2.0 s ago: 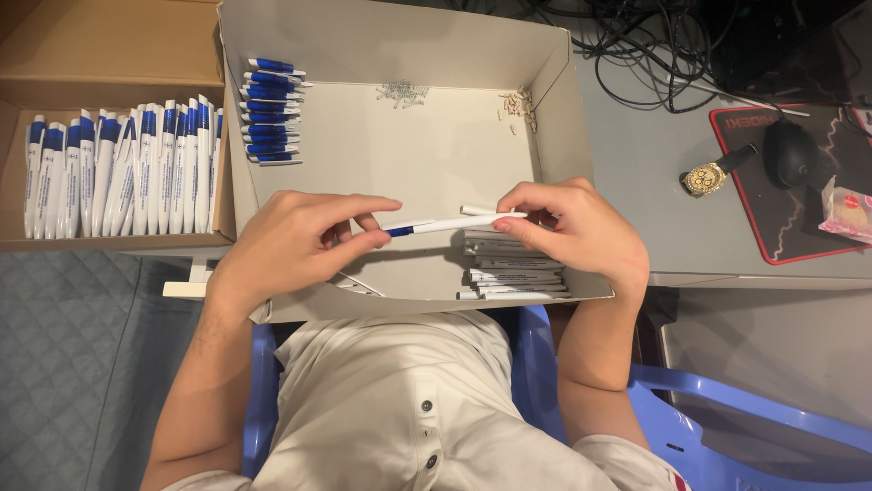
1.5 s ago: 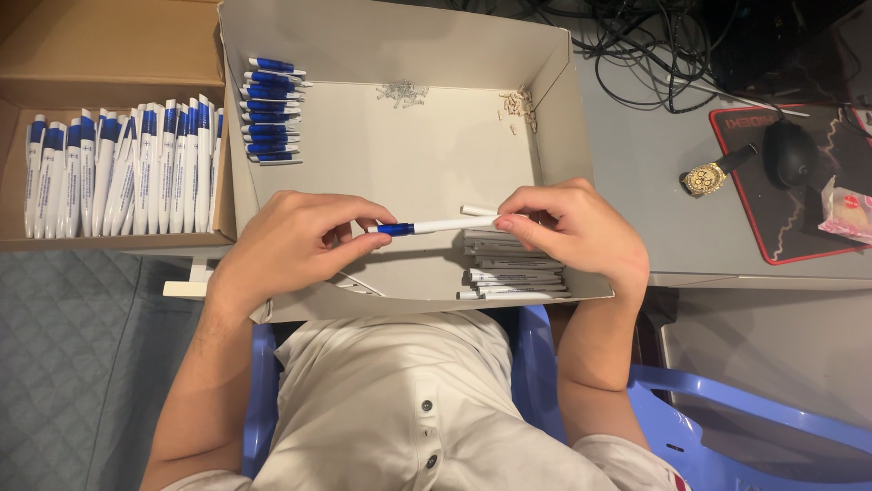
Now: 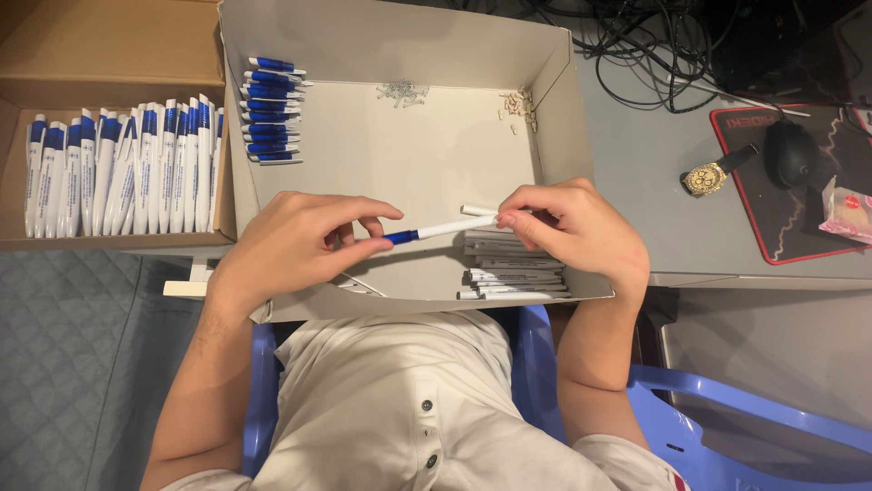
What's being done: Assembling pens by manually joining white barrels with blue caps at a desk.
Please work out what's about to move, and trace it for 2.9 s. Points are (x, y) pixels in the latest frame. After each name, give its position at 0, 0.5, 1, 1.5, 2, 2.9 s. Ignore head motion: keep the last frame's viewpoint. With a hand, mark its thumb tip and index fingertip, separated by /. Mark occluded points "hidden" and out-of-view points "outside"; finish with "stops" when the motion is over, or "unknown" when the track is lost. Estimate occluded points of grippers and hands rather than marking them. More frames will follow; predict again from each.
blue pen cap with white clip: (399, 237) (394, 229) (394, 225) (395, 223) (382, 204) (408, 130)
white pen barrel: (470, 224) (469, 220) (466, 222) (468, 220) (485, 196) (470, 240)
left hand: (381, 245)/(398, 218) (386, 239)/(402, 225) (383, 234)/(397, 224) (381, 228)/(397, 221) (365, 218)/(382, 199) (398, 134)/(395, 120)
right hand: (511, 212)/(502, 229) (510, 224)/(499, 214) (509, 217)/(493, 225) (507, 221)/(495, 215) (521, 201)/(506, 203) (504, 227)/(500, 232)

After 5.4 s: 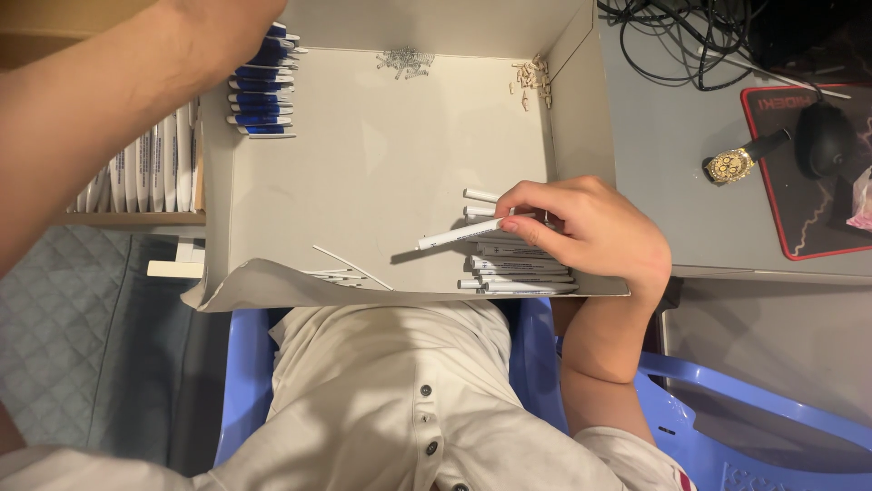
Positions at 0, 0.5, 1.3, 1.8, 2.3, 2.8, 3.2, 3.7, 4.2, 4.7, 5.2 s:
white pen barrel: (469, 232) (469, 229) (503, 226) (499, 218) (500, 214) (502, 214) (500, 217) (505, 219) stops
thin white ink refill: hidden hidden hidden (443, 223) (424, 220) (374, 226) (310, 267) (328, 274) stops
right hand: (511, 219)/(501, 222) (510, 217)/(501, 218) (504, 231)/(486, 208) (517, 212)/(487, 216) (522, 205)/(490, 210) (521, 207)/(490, 209) (517, 211)/(488, 213) (512, 220)/(486, 215) (510, 227)/(490, 216) (507, 229)/(491, 218) (512, 225)/(499, 221)

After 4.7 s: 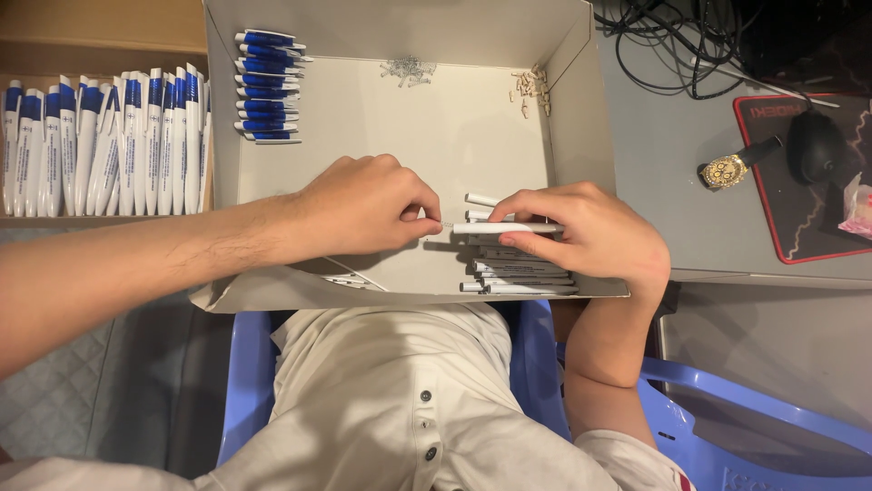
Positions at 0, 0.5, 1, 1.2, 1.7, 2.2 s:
white pen barrel: (507, 228) (507, 225) (520, 257) (520, 263) (514, 260) (511, 252)
left hand: (427, 222)/(425, 234) (371, 138)/(354, 140) (352, 64)/(358, 77) (357, 61)/(364, 74) (376, 80)/(351, 53) unknown
right hand: (507, 231)/(491, 220) (511, 227)/(498, 223) (530, 252)/(526, 256) (531, 259)/(542, 266) (536, 261)/(548, 265) (523, 252)/(519, 249)

